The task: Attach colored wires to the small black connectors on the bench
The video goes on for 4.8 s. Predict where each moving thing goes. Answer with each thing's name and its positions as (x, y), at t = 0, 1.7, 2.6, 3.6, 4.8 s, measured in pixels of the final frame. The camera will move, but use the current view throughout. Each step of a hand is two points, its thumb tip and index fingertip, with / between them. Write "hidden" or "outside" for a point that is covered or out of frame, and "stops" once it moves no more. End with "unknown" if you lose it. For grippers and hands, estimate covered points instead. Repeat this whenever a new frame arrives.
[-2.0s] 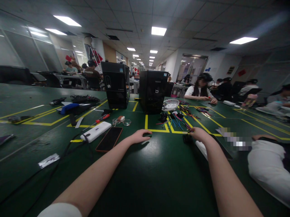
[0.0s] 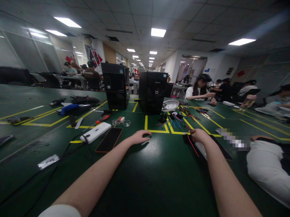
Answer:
small black connector with colored wires: (188, 139) (185, 137) (146, 136) stops
left hand: (150, 139)/(152, 135) (149, 139)/(152, 135) (145, 129)/(149, 127) (147, 131)/(151, 129) (149, 142)/(152, 136)
right hand: (193, 136)/(190, 135) (183, 141)/(184, 141) (148, 142)/(146, 135) (150, 142)/(148, 139) (151, 138)/(149, 138)

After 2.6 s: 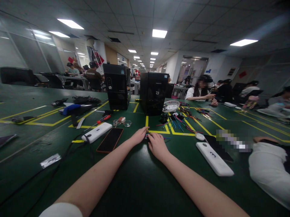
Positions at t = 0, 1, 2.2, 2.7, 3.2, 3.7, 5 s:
left hand: (146, 130)/(150, 127) (148, 132)/(152, 129) (151, 142)/(153, 136) stops
right hand: (150, 143)/(147, 135) (151, 142)/(149, 139) (152, 138)/(150, 138) (149, 141)/(148, 141) (156, 138)/(154, 137) (157, 136)/(155, 136) (153, 135)/(150, 134)

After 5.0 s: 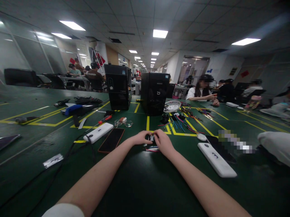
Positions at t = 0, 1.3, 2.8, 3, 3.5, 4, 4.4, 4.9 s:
small black connector with colored wires: (150, 139) (150, 138) (189, 139) stops
right hand: (155, 135)/(152, 135) (154, 142)/(152, 141) (195, 133)/(196, 133) (193, 133)/(192, 132) (193, 135)/(191, 134) (192, 135)/(190, 133) (193, 135)/(191, 134) (191, 137)/(189, 137)

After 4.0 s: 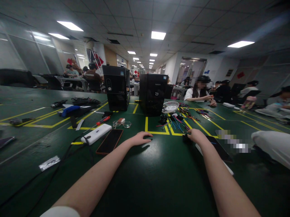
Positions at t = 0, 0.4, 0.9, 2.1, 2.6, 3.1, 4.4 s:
right hand: (189, 136)/(187, 134) (190, 135)/(188, 134) (188, 137)/(186, 138) (193, 140)/(190, 138) (191, 137)/(190, 137) (195, 135)/(193, 134) (178, 135)/(181, 137)

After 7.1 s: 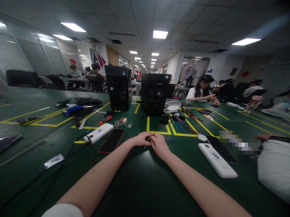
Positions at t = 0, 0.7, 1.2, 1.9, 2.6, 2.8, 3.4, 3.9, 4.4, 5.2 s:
right hand: (152, 141)/(150, 140) (152, 139)/(151, 140) (154, 138)/(152, 138) (148, 147)/(147, 145) (157, 137)/(155, 138) (157, 137)/(155, 138) (150, 146)/(149, 145) (154, 139)/(153, 137) (155, 137)/(154, 137) (152, 140)/(150, 140)

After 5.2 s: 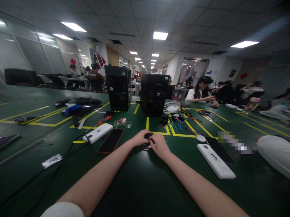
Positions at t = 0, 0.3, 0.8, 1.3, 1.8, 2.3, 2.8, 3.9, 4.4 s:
small black connector with colored wires: (148, 137) (149, 136) (149, 137) (150, 137) (151, 138) (164, 137) (189, 139) stops
right hand: (151, 141)/(149, 141) (147, 147)/(146, 147) (150, 148)/(149, 146) (152, 147)/(150, 146) (153, 141)/(153, 135) (165, 138)/(168, 137) (186, 140)/(191, 142) (193, 137)/(191, 135) (192, 137)/(191, 134)

